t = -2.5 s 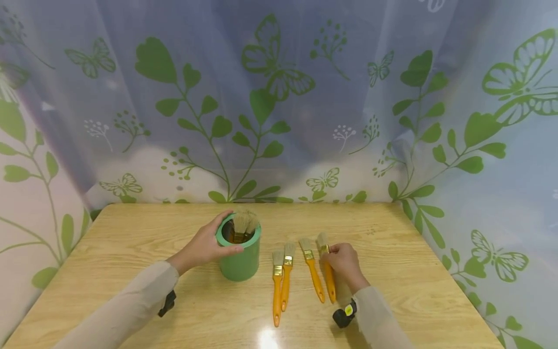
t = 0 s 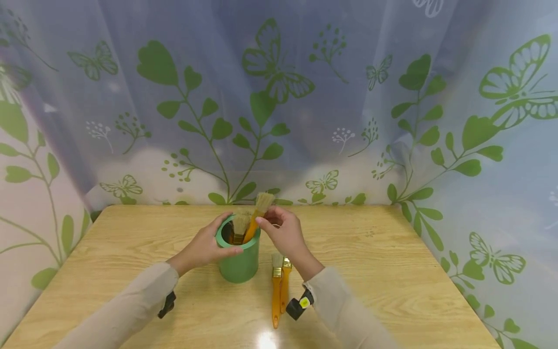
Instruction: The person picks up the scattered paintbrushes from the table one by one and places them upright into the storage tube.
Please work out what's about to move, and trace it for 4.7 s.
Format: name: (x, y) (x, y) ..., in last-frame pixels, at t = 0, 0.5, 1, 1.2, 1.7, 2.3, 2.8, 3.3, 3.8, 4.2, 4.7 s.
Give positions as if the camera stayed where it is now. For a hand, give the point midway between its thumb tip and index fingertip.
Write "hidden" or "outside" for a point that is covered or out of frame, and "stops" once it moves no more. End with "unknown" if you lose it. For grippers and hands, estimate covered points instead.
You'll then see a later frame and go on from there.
orange-handled paintbrush: (312, 272) (312, 272) (312, 272) (312, 272) (312, 272) (310, 271) (307, 264) (296, 247) (294, 216) (279, 205) (262, 213)
right hand: (260, 215) (280, 223) (306, 235) (310, 241) (308, 250) (306, 258) (303, 246) (300, 229) (297, 209) (283, 198) (267, 204)

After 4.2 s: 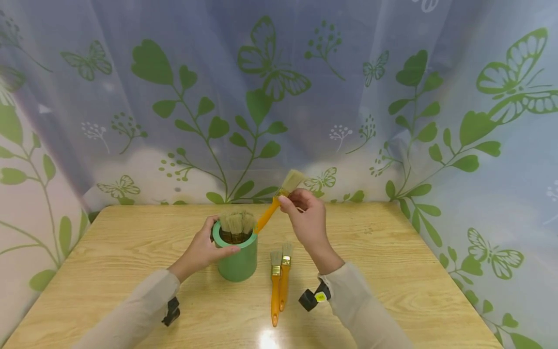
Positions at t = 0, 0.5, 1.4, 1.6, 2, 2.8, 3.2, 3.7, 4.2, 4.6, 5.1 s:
orange-handled paintbrush: (276, 204) (258, 212) hidden hidden hidden hidden hidden hidden hidden hidden hidden
orange-handled paintbrush: (285, 275) (285, 275) (285, 275) (285, 275) (285, 275) (286, 276) (294, 277) (302, 261) (295, 237) (280, 212) (262, 201)
right hand: (281, 197) (264, 203) (280, 225) (286, 234) (291, 251) (290, 261) (297, 262) (300, 244) (294, 221) (282, 202) (265, 196)

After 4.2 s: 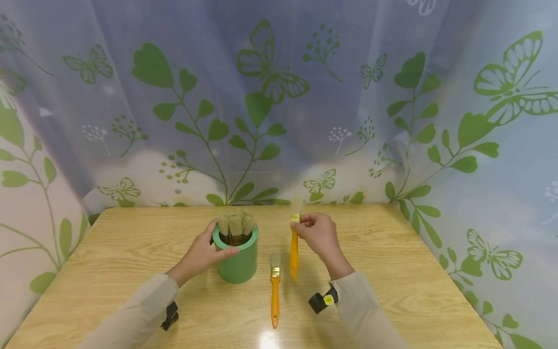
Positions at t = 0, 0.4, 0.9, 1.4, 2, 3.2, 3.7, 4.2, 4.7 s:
orange-handled paintbrush: (295, 238) (280, 214) (262, 202) (251, 217) hidden hidden hidden hidden hidden
orange-handled paintbrush: (275, 288) (275, 288) (275, 288) (275, 288) (275, 288) (275, 288) (281, 288) (289, 279) (285, 249)
right hand: (293, 222) (282, 204) (265, 197) (255, 212) (274, 226) (275, 265) (279, 271) (285, 258) (283, 229)

